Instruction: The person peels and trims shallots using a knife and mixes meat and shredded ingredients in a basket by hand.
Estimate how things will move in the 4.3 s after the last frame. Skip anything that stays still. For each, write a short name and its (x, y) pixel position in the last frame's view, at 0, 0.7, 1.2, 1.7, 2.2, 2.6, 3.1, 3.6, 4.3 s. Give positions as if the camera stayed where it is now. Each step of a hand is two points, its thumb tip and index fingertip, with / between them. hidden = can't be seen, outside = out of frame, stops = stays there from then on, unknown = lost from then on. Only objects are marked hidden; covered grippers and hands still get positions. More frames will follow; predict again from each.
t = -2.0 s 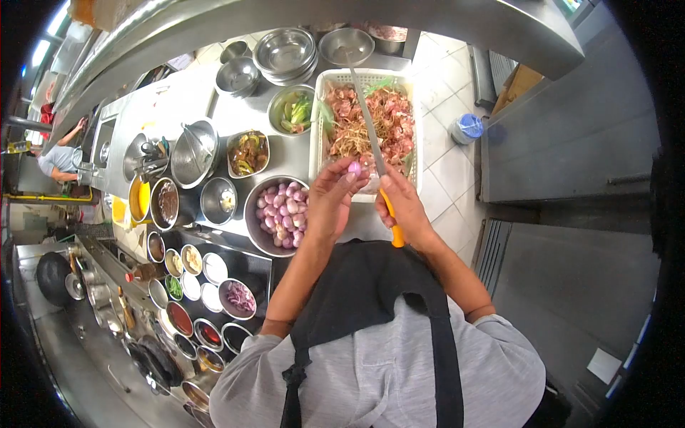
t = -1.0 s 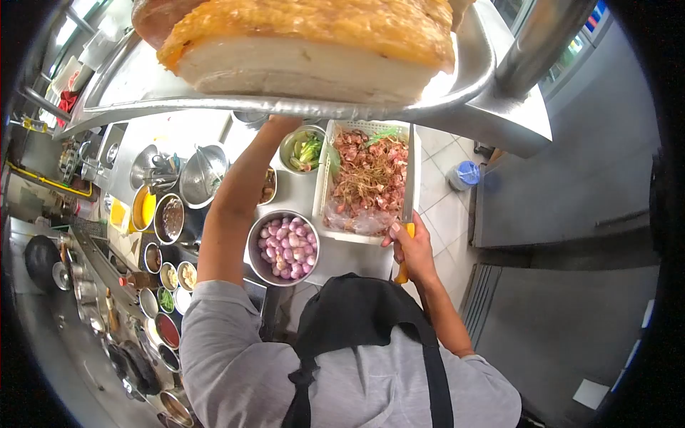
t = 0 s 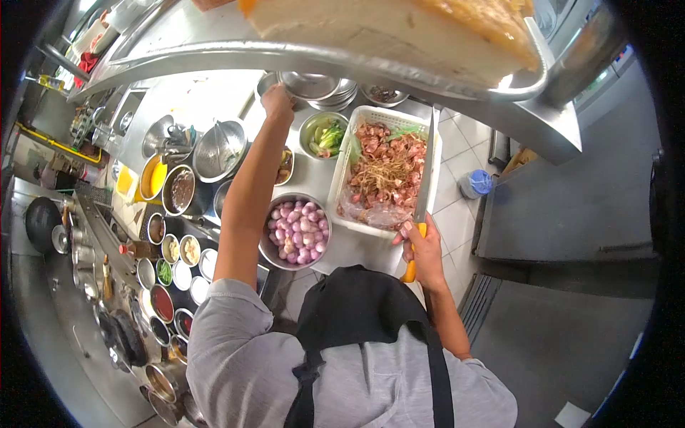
long knife with yellow handle: (424, 195) (403, 192) (405, 193) (405, 194) (412, 192) (413, 190) (417, 195) (414, 194) (423, 204)
empty steel bowl: (310, 82) (276, 158) (269, 166) (270, 164) (277, 165) stops
small purple shallot: hidden hidden hidden hidden hidden (393, 219) (376, 207) (368, 203) hidden
left hand: (281, 78)/(283, 77) (259, 179)/(264, 178) (257, 185)/(260, 185) (262, 188)/(265, 189) (310, 198)/(311, 189) (393, 231)/(402, 211) (377, 211)/(380, 197) (363, 200)/(371, 191) (277, 217)/(276, 210)
right hand: (408, 219)/(409, 221) (390, 219)/(391, 210) (393, 219)/(394, 216) (392, 219)/(393, 214) (395, 215)/(401, 202) (398, 210)/(409, 190) (424, 212)/(412, 198) (419, 213)/(409, 198) (429, 211)/(412, 223)

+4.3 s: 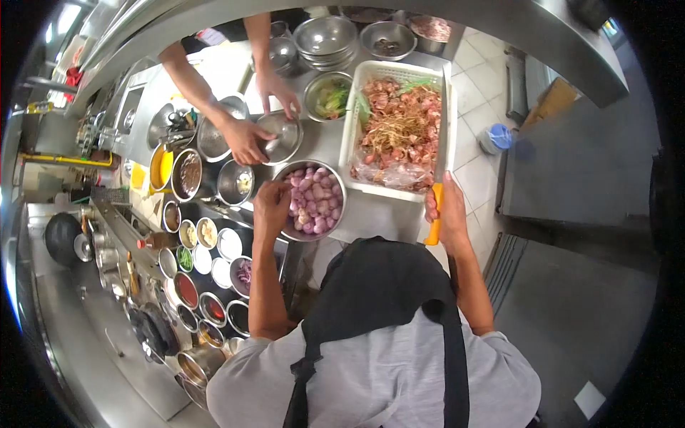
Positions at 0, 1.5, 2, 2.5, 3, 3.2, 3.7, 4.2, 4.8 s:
long knife with yellow handle: (441, 160) (393, 175) (396, 178) (411, 160) (398, 158) (401, 157) (421, 150) (394, 171) (376, 160)
small reddish shallot: hidden (369, 152) (370, 153) (378, 157) (380, 161) (374, 162) (368, 155) (372, 154) hidden
left hand: (286, 188)/(284, 180) (374, 153)/(369, 148) (371, 153)/(366, 145) (376, 163)/(374, 146) (377, 165)/(377, 149) (374, 167)/(373, 152) (363, 154)/(365, 138) (364, 153)/(366, 141) (373, 153)/(367, 146)
right hand: (449, 168)/(431, 182) (412, 195)/(404, 186) (415, 197)/(409, 190) (429, 171)/(425, 205) (415, 159)/(416, 199) (419, 159)/(420, 198) (431, 164)/(418, 156) (410, 180)/(398, 158) (405, 191)/(398, 162)

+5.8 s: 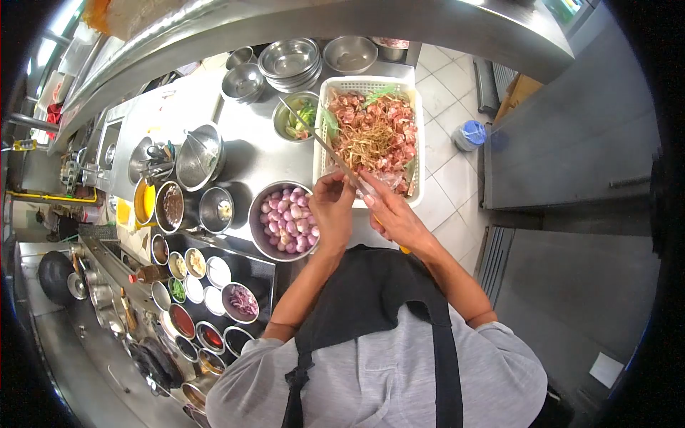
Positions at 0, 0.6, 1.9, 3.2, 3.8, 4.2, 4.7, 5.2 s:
long knife with yellow handle: (347, 172) (358, 166) (341, 177) (360, 175) (352, 174) (353, 173) (357, 163) (363, 167)
right hand: (365, 189)/(363, 168) (376, 179)/(363, 171) (374, 202)/(366, 172) (383, 191)/(377, 162) (376, 199)/(368, 171) (382, 197)/(371, 167) (379, 197)/(366, 178) (385, 188)/(375, 167)

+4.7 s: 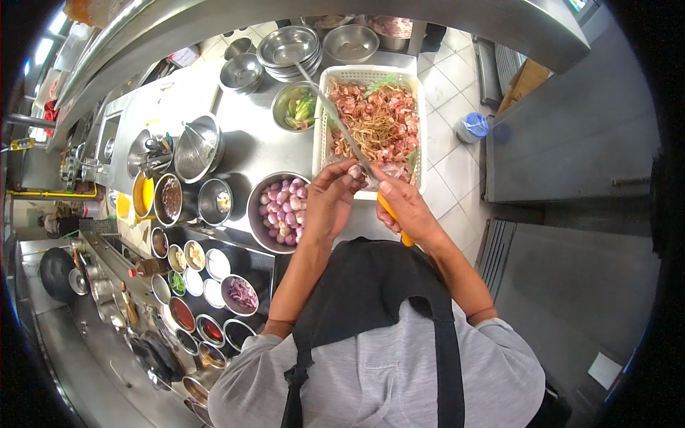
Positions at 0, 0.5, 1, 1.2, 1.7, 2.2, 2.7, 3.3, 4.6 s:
long knife with yellow handle: (358, 153) (364, 157) (337, 169) (335, 170) (366, 153) (362, 154) (343, 169) (367, 156) (351, 164)
right hand: (381, 188)/(367, 168) (386, 179)/(377, 158) (371, 198)/(365, 162) (371, 198)/(364, 163) (391, 181)/(376, 159) (388, 182)/(376, 159) (376, 198)/(366, 164) (392, 177)/(383, 152) (378, 188)/(370, 157)

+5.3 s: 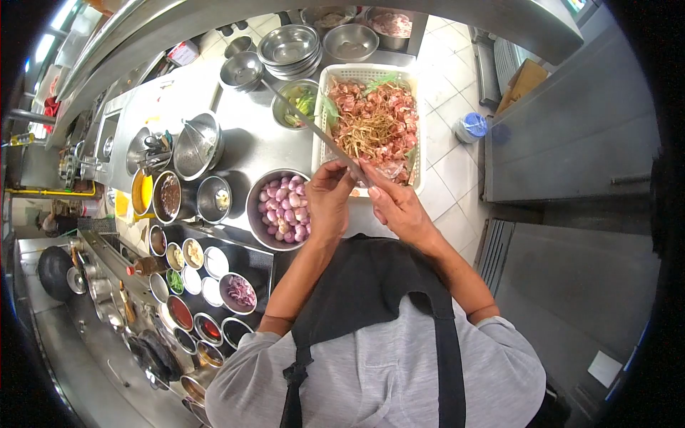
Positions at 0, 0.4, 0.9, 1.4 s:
long knife with yellow handle: (345, 160) (361, 151) (374, 149) (341, 165)
right hand: (372, 188)/(366, 158) (383, 172)/(367, 163) (392, 167)/(380, 152) (374, 193)/(367, 161)

